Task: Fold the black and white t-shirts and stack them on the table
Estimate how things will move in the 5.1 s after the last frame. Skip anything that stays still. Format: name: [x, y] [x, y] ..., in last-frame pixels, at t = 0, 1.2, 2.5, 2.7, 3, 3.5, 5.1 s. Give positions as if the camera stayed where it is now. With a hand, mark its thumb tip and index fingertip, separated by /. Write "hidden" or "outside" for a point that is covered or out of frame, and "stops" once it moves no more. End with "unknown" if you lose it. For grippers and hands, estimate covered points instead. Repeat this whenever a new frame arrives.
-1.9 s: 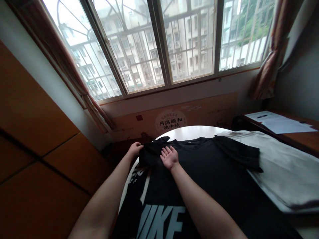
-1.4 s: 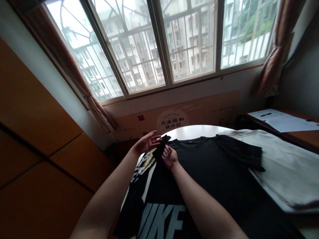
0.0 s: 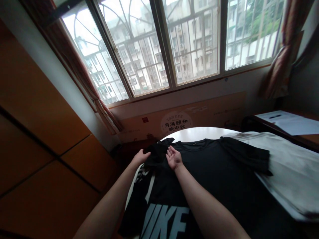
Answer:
black Nike t-shirt: [204, 189] [204, 190] [202, 190] [201, 193] [203, 200] [209, 196] [201, 187]
left hand: [150, 154]/[146, 152] [161, 172]/[165, 160] [183, 161]/[179, 151] [183, 162]/[180, 151] [184, 158]/[181, 151] [183, 154]/[181, 147] [230, 145]/[225, 138]
right hand: [171, 149]/[169, 145] [183, 144]/[175, 140] [200, 136]/[202, 132] [209, 127]/[210, 122] [223, 117]/[220, 114] [258, 148]/[267, 151] [253, 133]/[249, 134]

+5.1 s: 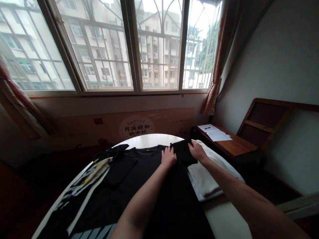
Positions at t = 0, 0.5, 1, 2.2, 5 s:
black Nike t-shirt: [147, 199] [145, 201] [146, 199] [148, 198] [130, 213]
right hand: [189, 144]/[187, 144] [181, 153]/[178, 150] [185, 167]/[179, 164] [183, 173]/[178, 165] [102, 152]/[105, 154]

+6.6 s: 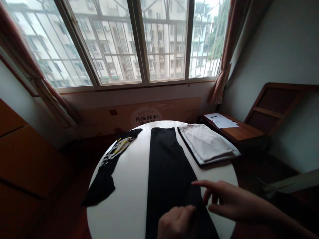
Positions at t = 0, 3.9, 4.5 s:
black Nike t-shirt: hidden [168, 172] [171, 186]
right hand: [209, 206]/[193, 185] [156, 135]/[154, 129] outside/[208, 218]

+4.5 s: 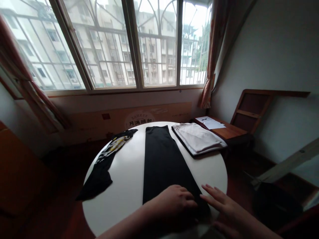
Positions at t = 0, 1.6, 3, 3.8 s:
black Nike t-shirt: [167, 169] [180, 225] [167, 176] [165, 177]
left hand: [194, 224]/[197, 213] [120, 228]/[127, 226] [192, 214]/[201, 197] [189, 212]/[199, 198]

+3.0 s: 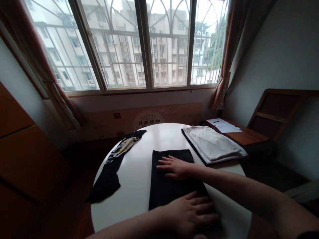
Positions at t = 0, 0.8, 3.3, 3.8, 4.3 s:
black Nike t-shirt: [178, 186] [176, 187] [186, 220] [259, 190] [208, 104]
right hand: [167, 175]/[157, 166] [153, 171]/[147, 161] outside [281, 108]/[260, 107] [236, 97]/[233, 96]

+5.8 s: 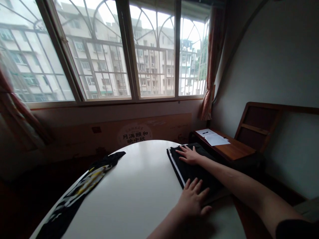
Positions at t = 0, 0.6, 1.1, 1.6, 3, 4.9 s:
black Nike t-shirt: [197, 170] [197, 171] [197, 168] [197, 171] [206, 179] [206, 179]
left hand: [214, 212]/[210, 190] [211, 209]/[211, 191] [211, 208]/[210, 191] [210, 211]/[210, 191] outside outside
right hand: [179, 160]/[176, 152] [188, 154]/[186, 147] [194, 170]/[190, 160] [179, 167]/[175, 159] unknown

